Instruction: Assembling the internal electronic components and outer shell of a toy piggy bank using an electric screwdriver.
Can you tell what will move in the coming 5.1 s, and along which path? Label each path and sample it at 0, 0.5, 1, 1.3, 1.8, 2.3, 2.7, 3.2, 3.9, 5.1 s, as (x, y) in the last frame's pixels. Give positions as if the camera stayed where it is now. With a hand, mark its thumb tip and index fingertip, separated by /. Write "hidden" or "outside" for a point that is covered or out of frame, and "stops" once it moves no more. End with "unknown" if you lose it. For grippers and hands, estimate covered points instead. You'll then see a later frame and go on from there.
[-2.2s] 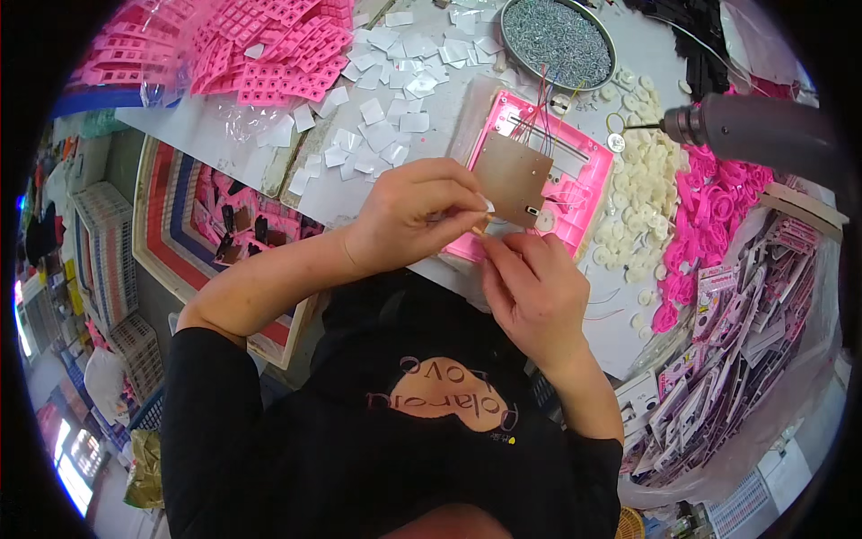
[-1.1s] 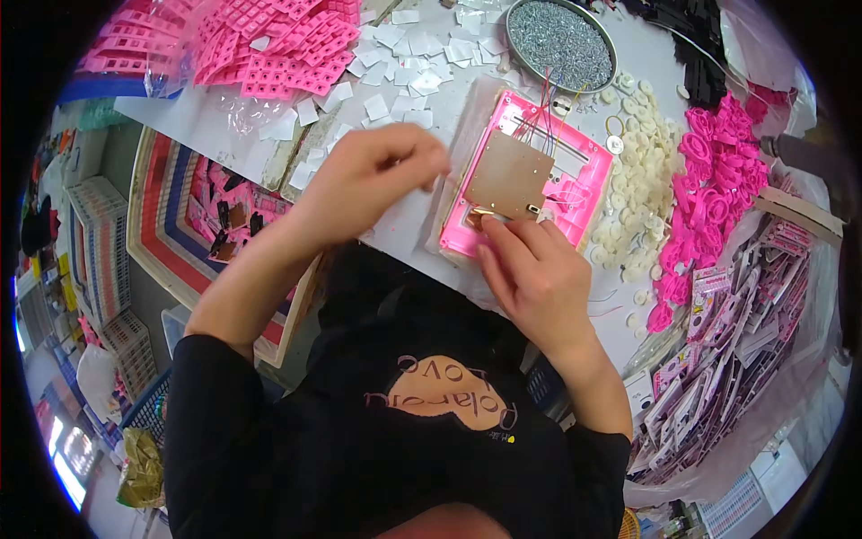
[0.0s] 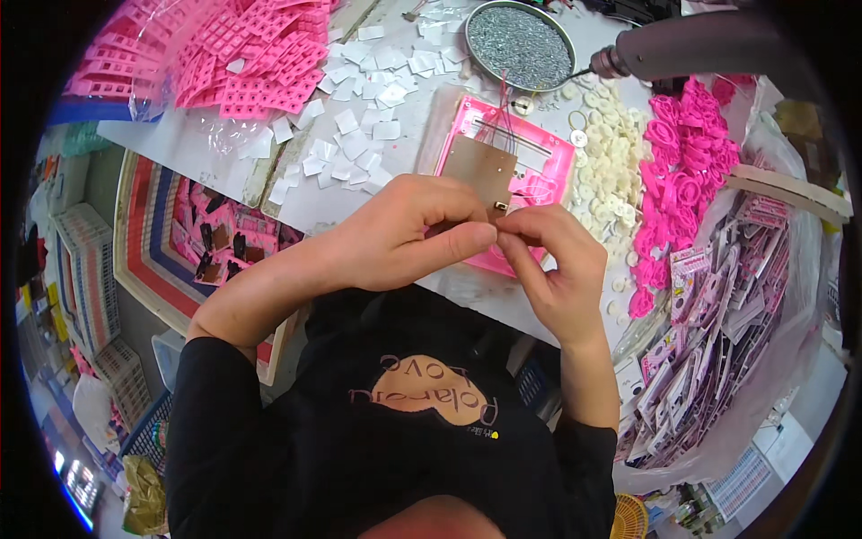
left hand: (475, 237)/(471, 240) (466, 289)/(487, 273) (460, 276)/(484, 265) (461, 281)/(492, 272) (465, 287)/(507, 277) (497, 171)/(497, 143) (470, 109)/(478, 86) (509, 132)/(510, 129) (502, 153)/(509, 145) (503, 184)/(502, 178)
right hand: (502, 241)/(504, 222) (517, 281)/(529, 276) (513, 285)/(520, 279) (517, 274)/(527, 270) (543, 281)/(535, 259) (519, 142)/(531, 145) (486, 186)/(487, 171) (534, 167)/(538, 136) (513, 198)/(518, 191) (517, 204)/(523, 200)

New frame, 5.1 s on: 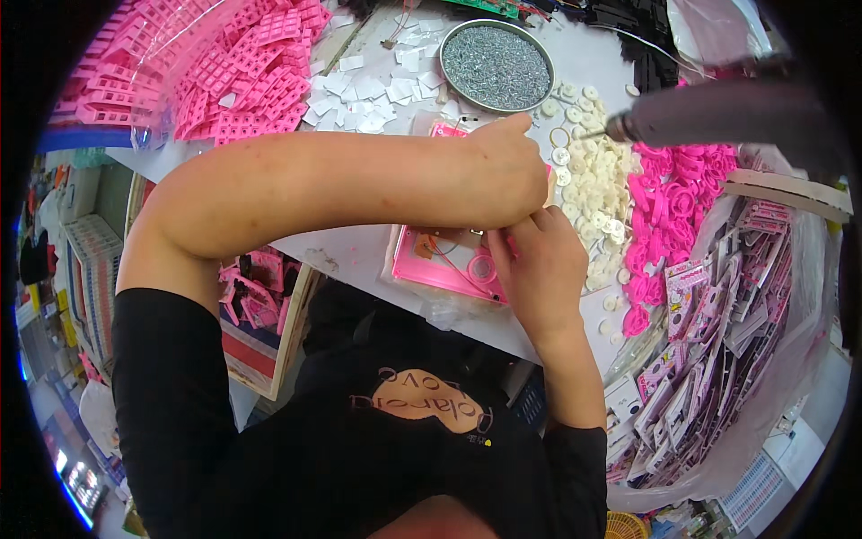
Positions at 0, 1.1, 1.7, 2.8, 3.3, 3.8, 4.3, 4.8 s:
black plastic feeder mechanism: hidden hidden hidden hidden hidden hidden (590, 170) (461, 214)
left hand: (483, 207)/(482, 201) (482, 176)/(476, 166) (487, 183)/(494, 173) (470, 171)/(471, 162) (466, 182)/(473, 171) (453, 188)/(461, 177) (439, 177)/(444, 165) (447, 175)/(452, 168)
right hand: (496, 228)/(502, 223) (506, 225)/(502, 208) (495, 228)/(497, 199) (496, 175)/(504, 166) (502, 221)/(509, 181) (631, 106)/(649, 94) (606, 197)/(621, 153) (499, 240)/(490, 191)

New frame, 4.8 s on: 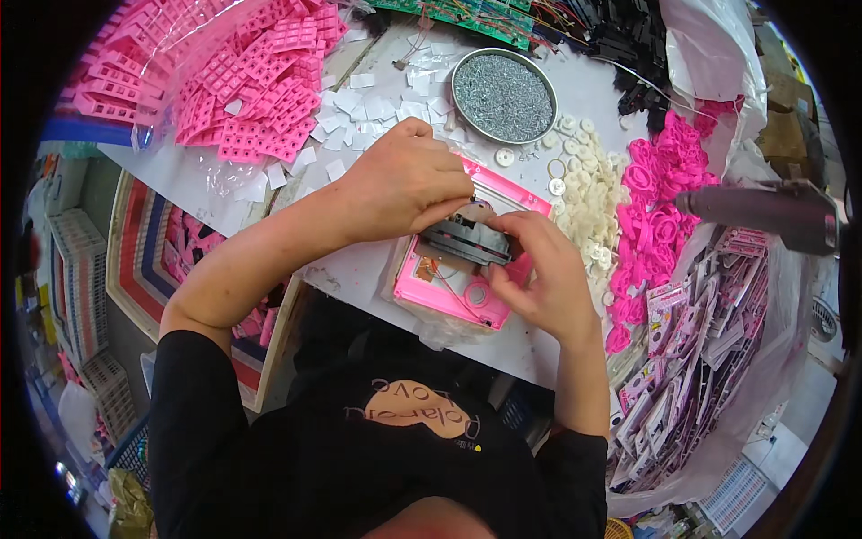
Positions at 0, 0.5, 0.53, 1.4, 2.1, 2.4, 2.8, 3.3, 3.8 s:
left hand: (456, 203)/(461, 197) (435, 218)/(444, 212) (432, 220)/(443, 213) (451, 222)/(450, 212) (476, 221)/(469, 214) (474, 220)/(467, 212) (467, 221)/(461, 209) (464, 216)/(463, 207) (469, 208)/(470, 196)
right hand: (501, 267)/(497, 221) (496, 270)/(485, 221) (496, 270)/(484, 222) (496, 264)/(478, 230) (510, 276)/(499, 233) (511, 275)/(507, 225) (505, 276)/(504, 226) stops

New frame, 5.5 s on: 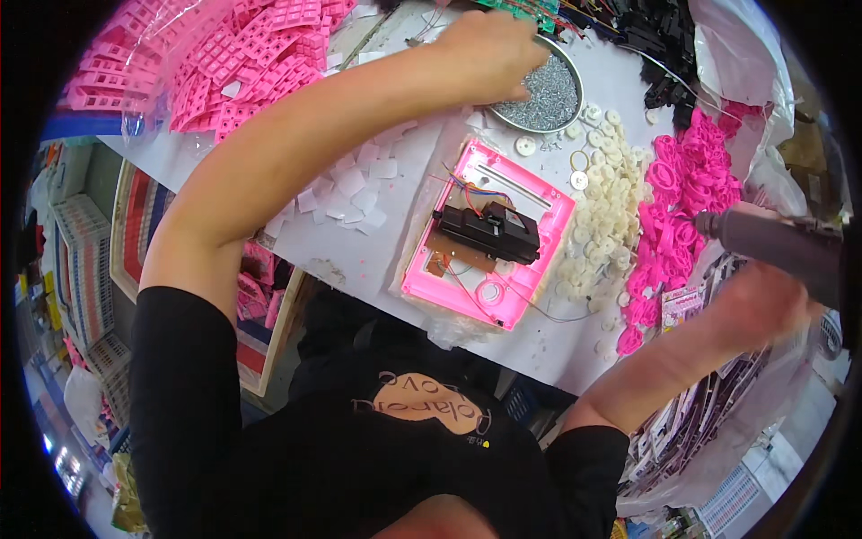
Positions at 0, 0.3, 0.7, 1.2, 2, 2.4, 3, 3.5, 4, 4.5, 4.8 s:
black plastic feeder mechanism: (488, 232) (488, 232) (517, 238) (495, 234) (499, 227) (490, 226) (482, 231) (514, 201) (516, 186) stops
grey electric screwdriver: (781, 247) (742, 204) (717, 361) (711, 343) (702, 319) (676, 300) (669, 303) (761, 144) stops
left hand: (531, 86)/(526, 82) (537, 85)/(528, 78) (492, 241)/(507, 235) (481, 205)/(484, 183) (456, 254)/(478, 211) (463, 250)/(484, 205) (464, 252)/(484, 210) (475, 252)/(476, 170) (476, 244)/(499, 180) (522, 73)/(519, 67) (516, 76)/(513, 75)
right hand: (796, 271)/(816, 242) (714, 171)/(718, 120) (687, 391)/(722, 321) (668, 370)/(703, 289) (636, 322)/(669, 252) (577, 282)/(611, 221) (534, 293)/(550, 195) (545, 212)/(545, 198) (541, 223)/(547, 187) (543, 222)/(540, 178) (748, 363)/(772, 82)

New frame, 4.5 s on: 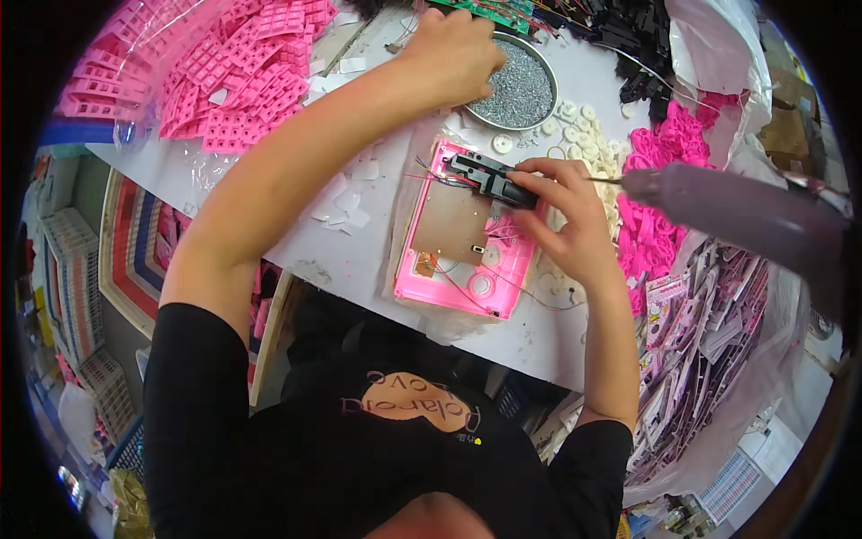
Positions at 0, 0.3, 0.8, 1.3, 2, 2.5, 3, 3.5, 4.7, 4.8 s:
pink plastic panel with circuit board and wires: (470, 232) (470, 232) (470, 232) (470, 232) (470, 232) (485, 239) (224, 283) hidden hidden hidden
black plastic feeder mechanism: (492, 181) (498, 181) (498, 181) (498, 181) (498, 181) (522, 191) hidden hidden hidden hidden
grey electric screwdriver: (741, 216) (741, 216) (714, 158) (699, 354) (693, 216) (698, 128) (748, 119) stops
round magenta plastic knob: hidden hidden hidden hidden hidden hidden (657, 181) (513, 235) (489, 255) (490, 255)
left hand: (497, 75)/(494, 68) (492, 78)/(489, 76) (510, 76)/(484, 64) (494, 281)/(501, 271) (492, 208)/(510, 187) (492, 202)/(513, 176) (211, 300)/(216, 253) (512, 251)/(497, 234) unknown
right hand: (522, 218)/(517, 175) (726, 327)/(732, 62) (634, 131)/(653, 79) (657, 379)/(701, 303) (610, 171)/(630, 151) (650, 138)/(631, 73) (655, 184)/(659, 179) (540, 258)/(551, 254) (503, 247)/(515, 245) (503, 248)/(515, 245)

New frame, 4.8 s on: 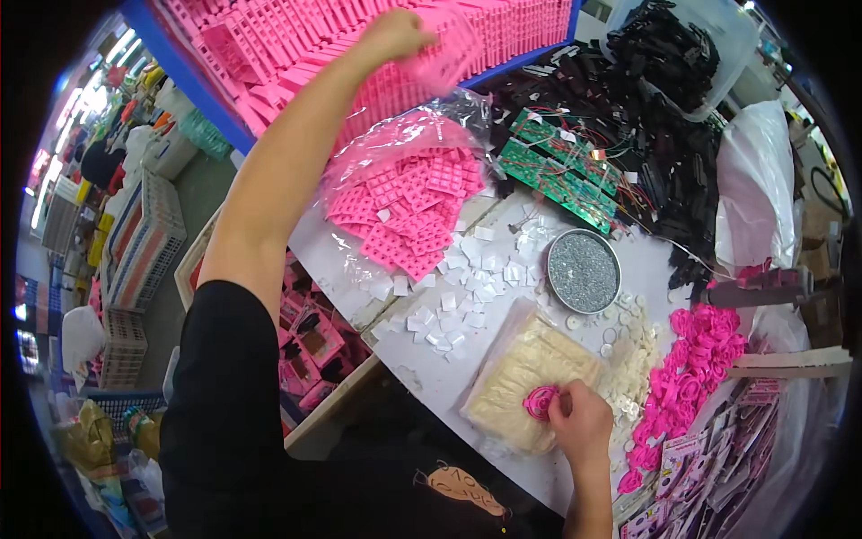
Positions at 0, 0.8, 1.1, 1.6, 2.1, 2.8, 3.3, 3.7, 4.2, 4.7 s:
round magenta plastic knob: (543, 402) (564, 400) (575, 399) (575, 399) (575, 399) (575, 399) hidden hidden hidden hidden
empty pink plastic panel with keypad holes: (439, 49) (522, 402) (495, 341) (562, 380) (579, 393) (577, 366) (590, 371) (582, 375) (577, 379) (566, 381)
Hello Kitty printed faceplate: hidden hidden (725, 451) (682, 498) (530, 365) (517, 349) (521, 365) (517, 347) (519, 373) (514, 375)
left hand: (428, 44)/(418, 47) (482, 380)/(501, 313) (472, 337)/(473, 260) (533, 333)/(558, 330) (520, 344)/(533, 325) (495, 335)/(511, 307) (501, 352)/(496, 282) (516, 392)/(484, 255) (513, 390)/(506, 282) (507, 393)/(500, 284)
right hand: (554, 399)/(564, 398) (567, 422)/(573, 388) (712, 460)/(727, 455) (708, 497)/(718, 479) outside unknown

